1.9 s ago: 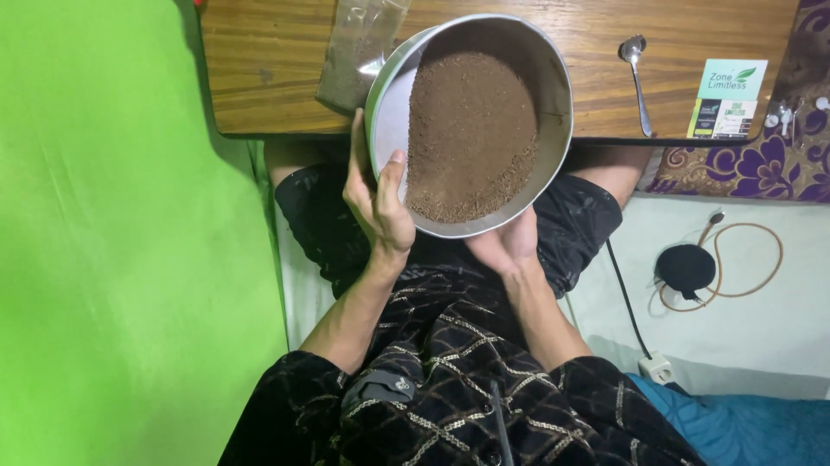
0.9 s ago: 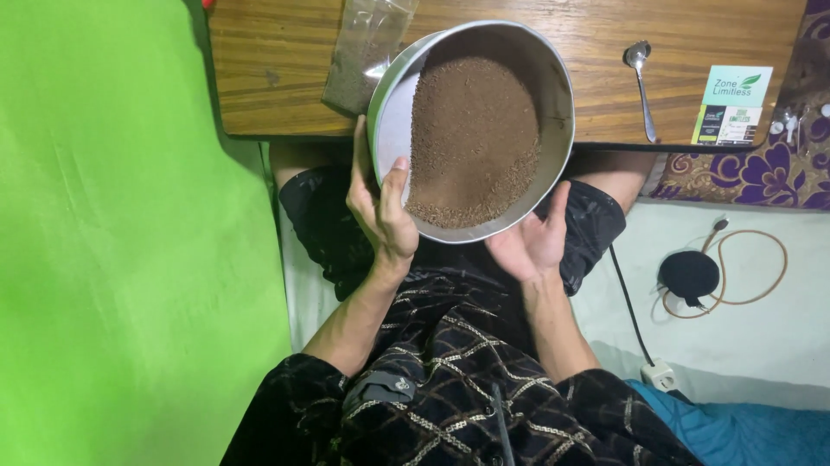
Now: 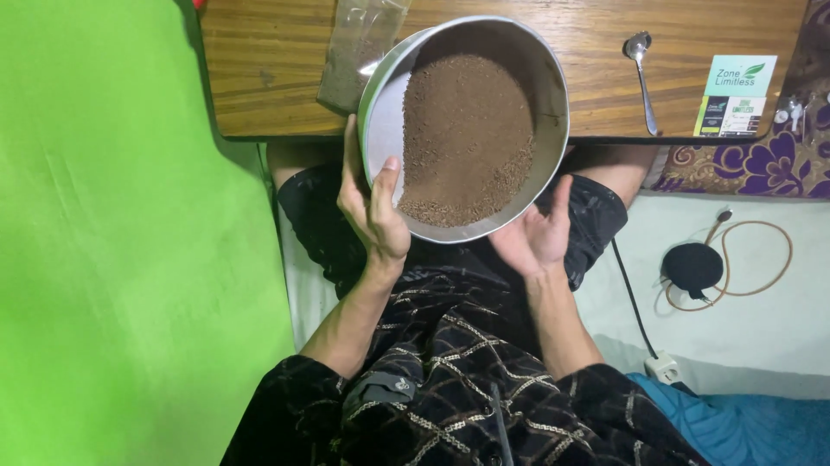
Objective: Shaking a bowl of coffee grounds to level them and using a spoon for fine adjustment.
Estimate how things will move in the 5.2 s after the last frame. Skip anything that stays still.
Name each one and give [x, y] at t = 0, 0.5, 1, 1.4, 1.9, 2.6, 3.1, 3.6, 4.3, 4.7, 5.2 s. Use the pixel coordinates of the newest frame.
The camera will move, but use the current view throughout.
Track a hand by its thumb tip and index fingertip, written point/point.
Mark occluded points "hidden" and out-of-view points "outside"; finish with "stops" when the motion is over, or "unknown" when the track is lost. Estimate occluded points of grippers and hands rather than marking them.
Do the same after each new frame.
round metal bowl of coffee grounds: [464, 129] [464, 136] [462, 130] [459, 143] [456, 139] [458, 149] [461, 131] [464, 133] [463, 127] [460, 122] [454, 119]
left hand: [393, 158]/[365, 116] [391, 168]/[358, 123] [386, 174]/[361, 136] [386, 171]/[358, 127] [386, 171]/[353, 129] [389, 175]/[360, 132] [393, 166]/[358, 125] [396, 171]/[359, 130] [402, 166]/[366, 131] [396, 173]/[362, 140] [393, 176]/[361, 145]
right hand: [571, 175]/[498, 165] [561, 174]/[499, 167] [577, 172]/[505, 161] [565, 164]/[505, 156] [582, 165]/[515, 160] [577, 162]/[515, 155] [559, 173]/[487, 166] [542, 175]/[483, 166] [547, 177]/[474, 162] [546, 180]/[471, 170] [556, 179]/[480, 171]

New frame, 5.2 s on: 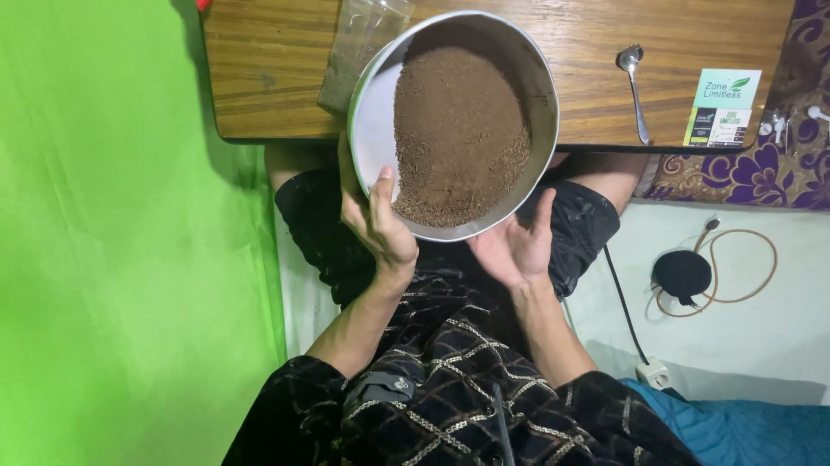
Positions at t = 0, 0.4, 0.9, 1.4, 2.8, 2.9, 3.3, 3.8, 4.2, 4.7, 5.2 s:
round metal bowl of coffee grounds: [454, 126] [452, 135] [454, 129] [454, 139] [457, 159] [460, 160] [464, 159] [463, 169] [470, 189] [465, 204] [461, 203]
left hand: [394, 181]/[362, 150] [383, 190]/[357, 161] [391, 177]/[359, 141] [388, 180]/[358, 147] [391, 185]/[361, 142] [391, 189]/[361, 146] [395, 181]/[362, 133] [388, 190]/[364, 145] [395, 196]/[374, 133] [390, 202]/[378, 139] [390, 199]/[381, 137]
right hand: [554, 186]/[479, 177] [565, 181]/[500, 178] [561, 182]/[491, 175] [556, 181]/[486, 176] [571, 176]/[505, 170] [569, 178]/[511, 170] [562, 177]/[516, 172] [600, 162]/[527, 152] [603, 160]/[535, 154] [595, 170]/[530, 165] [597, 175]/[535, 165]

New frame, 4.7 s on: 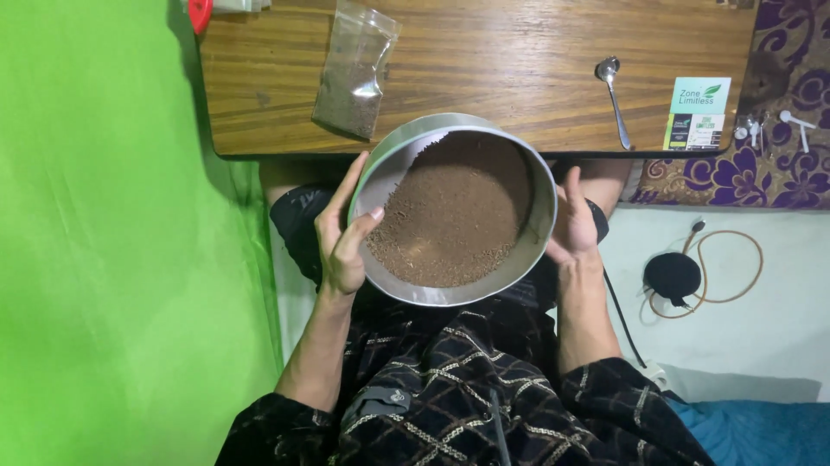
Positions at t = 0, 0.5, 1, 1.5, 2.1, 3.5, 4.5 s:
round metal bowl of coffee grounds: [454, 210] [450, 209] [459, 208] [452, 206] [447, 205] [458, 169] [460, 151]
left hand: [379, 211]/[365, 148] [379, 208]/[369, 146] [391, 207]/[380, 146] [384, 203]/[374, 143] [375, 204]/[362, 142] [382, 191]/[354, 133] [382, 203]/[354, 159]
right hand: [581, 172]/[518, 168] [583, 178]/[522, 169] [578, 172]/[524, 167] [587, 188]/[524, 178] [595, 198]/[521, 194] [588, 178]/[516, 168] [586, 175]/[522, 164]

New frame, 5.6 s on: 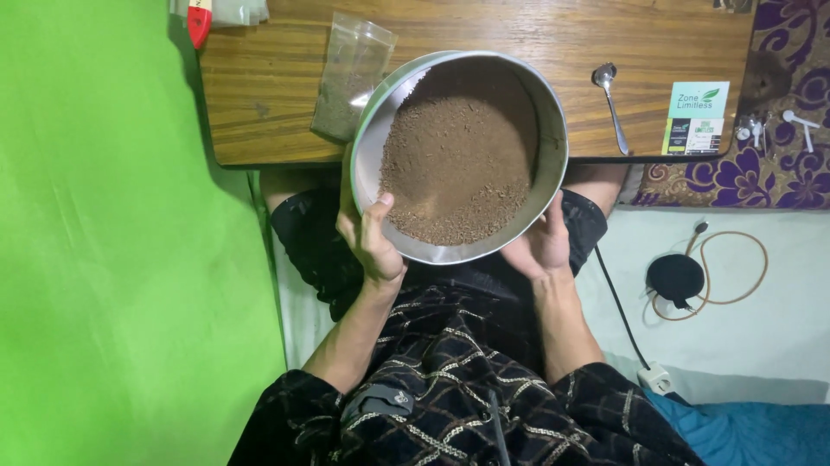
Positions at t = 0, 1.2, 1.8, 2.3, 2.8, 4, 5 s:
round metal bowl of coffee grounds: [459, 157] [459, 146] [489, 89] [497, 71] stops
small metal spoon: [611, 107] [611, 107] [611, 107] [611, 107] [623, 121] [561, 155] [507, 130]
left hand: [388, 206]/[354, 161] [390, 197]/[359, 152] [432, 119]/[398, 86] [422, 91]/[405, 62] [591, 152]/[610, 125] [524, 135]/[527, 124] [367, 117]/[310, 73]
right hand: [558, 194]/[506, 186] [586, 188]/[521, 182] [545, 168]/[562, 147] [524, 153]/[559, 137] [618, 154]/[634, 147] [579, 160]/[579, 150] [535, 127]/[529, 119]

